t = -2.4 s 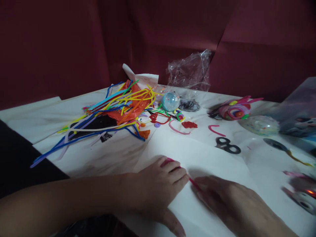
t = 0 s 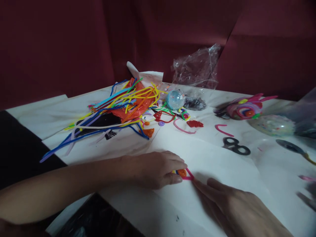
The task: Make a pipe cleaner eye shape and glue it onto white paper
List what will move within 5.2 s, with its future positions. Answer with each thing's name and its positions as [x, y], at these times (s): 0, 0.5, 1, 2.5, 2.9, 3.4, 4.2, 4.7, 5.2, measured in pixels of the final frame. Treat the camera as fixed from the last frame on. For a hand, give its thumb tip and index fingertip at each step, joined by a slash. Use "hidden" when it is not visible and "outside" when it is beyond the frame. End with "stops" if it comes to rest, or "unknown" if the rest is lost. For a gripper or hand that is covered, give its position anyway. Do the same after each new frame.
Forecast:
pink pipe cleaner eye shape with a long tail: [187, 174] [183, 172] [186, 172] [192, 177] [194, 178] [194, 179] [194, 174] [196, 177] [195, 174]
left hand: [183, 182]/[188, 170] [168, 186]/[173, 162] [184, 228]/[182, 168] outside/[192, 178] outside/[194, 177] outside/[193, 178] [199, 236]/[193, 177] outside/[192, 178] [200, 234]/[193, 177]

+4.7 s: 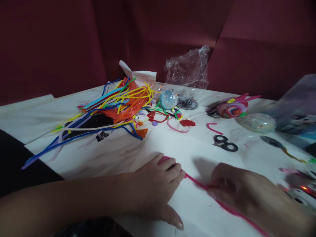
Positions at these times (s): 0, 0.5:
right hand: [209, 185]/[215, 191] [215, 176]/[219, 187]

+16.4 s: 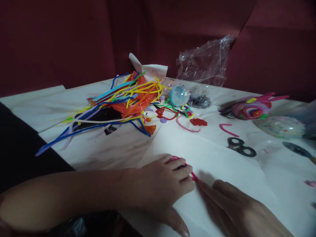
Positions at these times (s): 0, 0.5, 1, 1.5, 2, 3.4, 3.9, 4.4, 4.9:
pink pipe cleaner eye shape with a long tail: [193, 175] [194, 175] [193, 175] [193, 175] [189, 171] [187, 169] [188, 169] [193, 176] [194, 176]
left hand: outside/[190, 183] outside/[191, 183] outside/[191, 183] outside/[192, 182] [181, 223]/[192, 177] [196, 233]/[191, 178] [190, 198]/[191, 177] [190, 178]/[184, 176] [191, 174]/[186, 175]
right hand: [214, 196]/[194, 185] [222, 206]/[195, 185] [217, 199]/[193, 183] [215, 195]/[195, 189] [219, 196]/[196, 189] [218, 198]/[193, 183] [216, 197]/[193, 185] [213, 193]/[194, 185] unknown

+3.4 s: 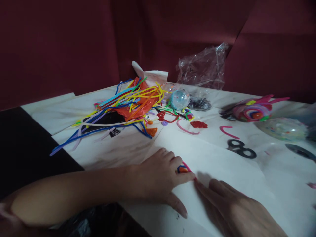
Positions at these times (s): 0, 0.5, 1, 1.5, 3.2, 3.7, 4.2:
pink pipe cleaner eye shape with a long tail: [187, 169] [187, 169] [192, 175] stops
left hand: [193, 227]/[190, 178] [189, 195]/[190, 176] [190, 178]/[184, 176] [191, 174]/[186, 175] [184, 175]/[191, 171] [182, 177]/[189, 174] [191, 180]/[186, 172]
right hand: [215, 196]/[192, 182] [213, 195]/[193, 185] [210, 192]/[193, 185] unknown

